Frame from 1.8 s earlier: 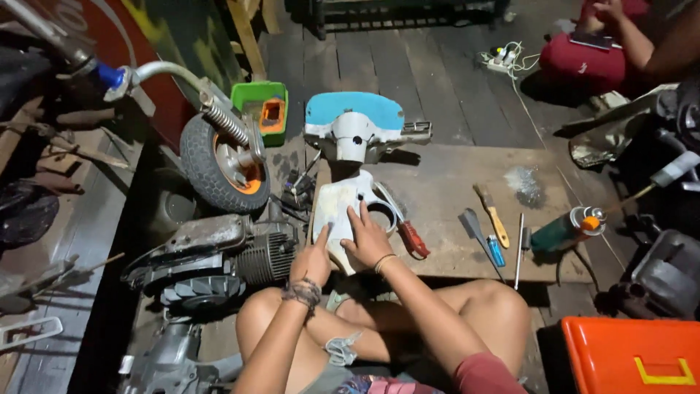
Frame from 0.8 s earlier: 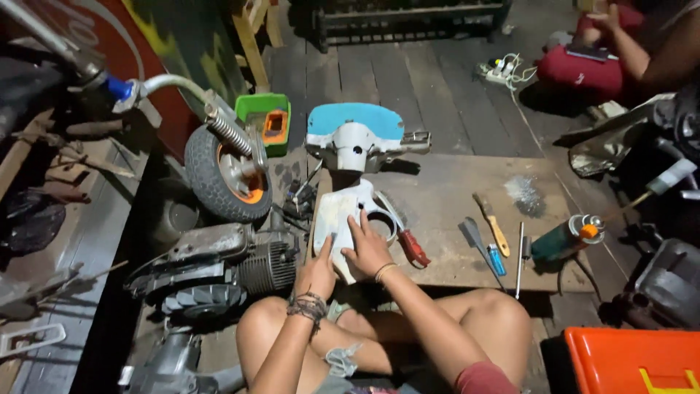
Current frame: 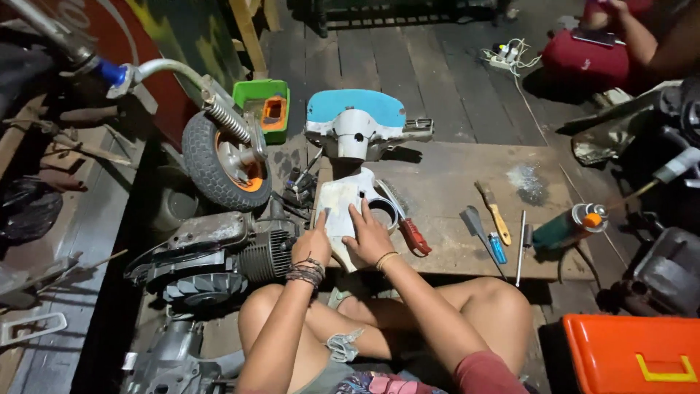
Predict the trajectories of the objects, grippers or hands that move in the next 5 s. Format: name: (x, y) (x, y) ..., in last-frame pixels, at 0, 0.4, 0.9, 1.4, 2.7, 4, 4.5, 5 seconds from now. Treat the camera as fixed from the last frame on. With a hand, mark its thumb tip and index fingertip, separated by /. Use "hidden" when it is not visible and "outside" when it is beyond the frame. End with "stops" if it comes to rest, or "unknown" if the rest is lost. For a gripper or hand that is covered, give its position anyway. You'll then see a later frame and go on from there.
small grey piece of sandpaper: (326, 211) (326, 212) (325, 208) (323, 210) (327, 216) (329, 223) (327, 230) (330, 220)
left hand: (321, 230)/(320, 213) (322, 229)/(321, 213) (320, 226)/(320, 207) (316, 229)/(318, 211) (324, 235)/(323, 216) (326, 246)/(324, 225) (322, 251)/(323, 231) (326, 242)/(325, 221)

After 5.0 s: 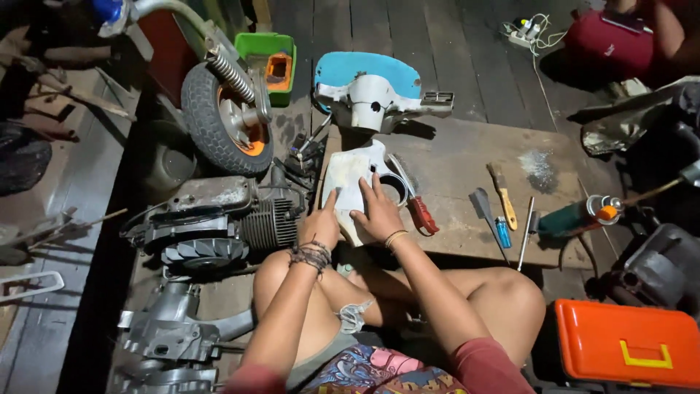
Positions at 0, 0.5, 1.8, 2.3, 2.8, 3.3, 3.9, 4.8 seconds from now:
left hand: (332, 213)/(332, 192) (328, 205)/(327, 185) (327, 226)/(328, 205) (328, 216)/(328, 193) (323, 220)/(319, 198) (327, 211)/(326, 188) (327, 216)/(326, 193) (324, 215)/(323, 196)

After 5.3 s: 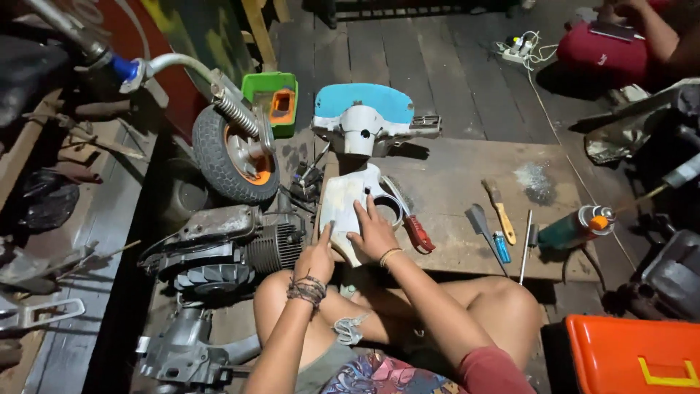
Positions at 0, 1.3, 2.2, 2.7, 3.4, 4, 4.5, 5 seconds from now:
small grey piece of sandpaper: (331, 224) (329, 228) (330, 220) (330, 229) (331, 230) (334, 215) (336, 209) (334, 203)
left hand: (325, 244)/(326, 225) (324, 247)/(324, 227) (325, 240)/(326, 221) (325, 248)/(326, 230) (327, 250)/(326, 231) (330, 233)/(330, 215) (331, 226)/(331, 208) (329, 221)/(329, 205)

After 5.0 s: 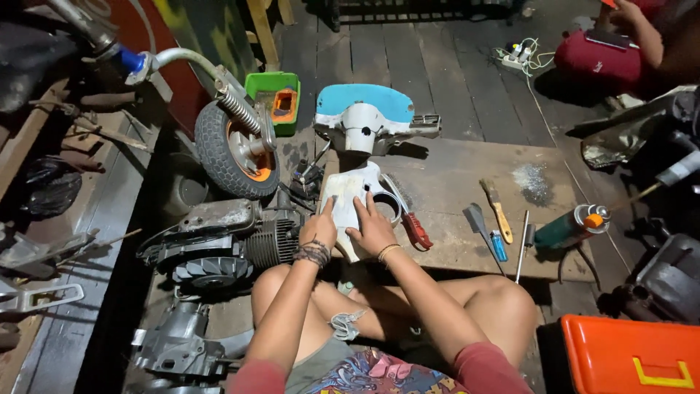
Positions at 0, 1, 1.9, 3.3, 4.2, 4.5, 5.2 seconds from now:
small grey piece of sandpaper: (334, 198) (335, 214) (333, 202) (342, 205) (340, 217) (341, 199) (340, 199)
left hand: (329, 215)/(329, 200) (329, 231)/(331, 214) (327, 218)/(326, 204) (336, 221)/(339, 203) (333, 236)/(334, 218) (335, 216)/(334, 201) (335, 215)/(335, 199)

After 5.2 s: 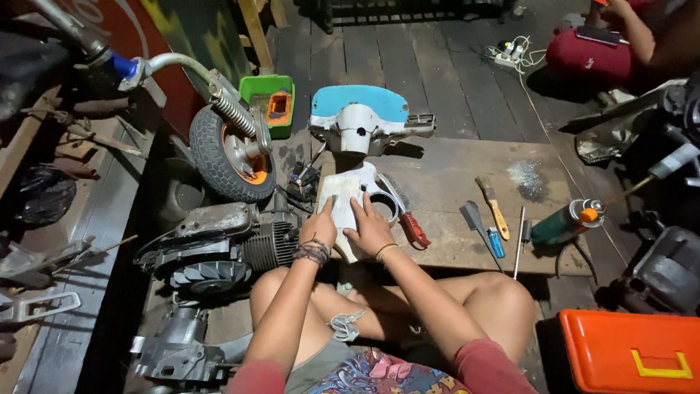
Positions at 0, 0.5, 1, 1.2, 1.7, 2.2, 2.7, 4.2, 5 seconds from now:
small grey piece of sandpaper: (334, 198) (332, 198) (333, 201) (333, 196) (330, 201) (329, 201) (332, 208) (333, 219) (335, 209)
left hand: (329, 215)/(329, 199) (326, 215)/(326, 200) (327, 218)/(327, 202) (328, 212)/(328, 197) (325, 218)/(325, 203) (324, 217)/(324, 203) (327, 226)/(328, 207) (328, 236)/(328, 219) (331, 227)/(330, 208)

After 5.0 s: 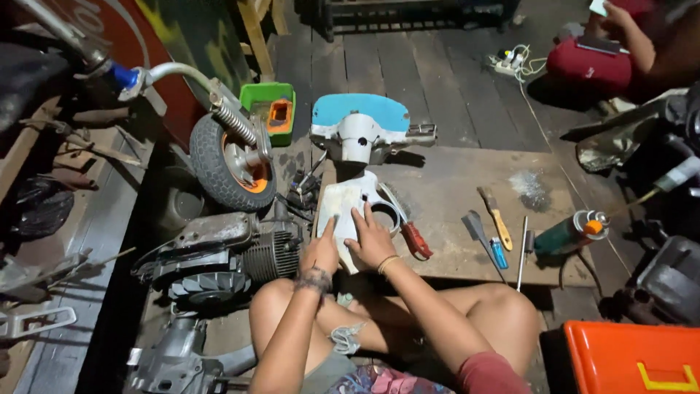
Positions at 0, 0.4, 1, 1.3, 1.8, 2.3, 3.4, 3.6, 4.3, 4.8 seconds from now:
small grey piece of sandpaper: (335, 219) (336, 229) (332, 228) (332, 218) (335, 215) (335, 223) (332, 233) (330, 217) (329, 223) (328, 217)
left hand: (331, 236)/(330, 217) (331, 249)/(330, 228) (328, 247)/(324, 226) (327, 237)/(326, 220) (333, 234)/(333, 217) (329, 243)/(330, 223) (327, 252)/(326, 234) (324, 234)/(324, 218) (324, 243)/(321, 221) (324, 236)/(322, 220)

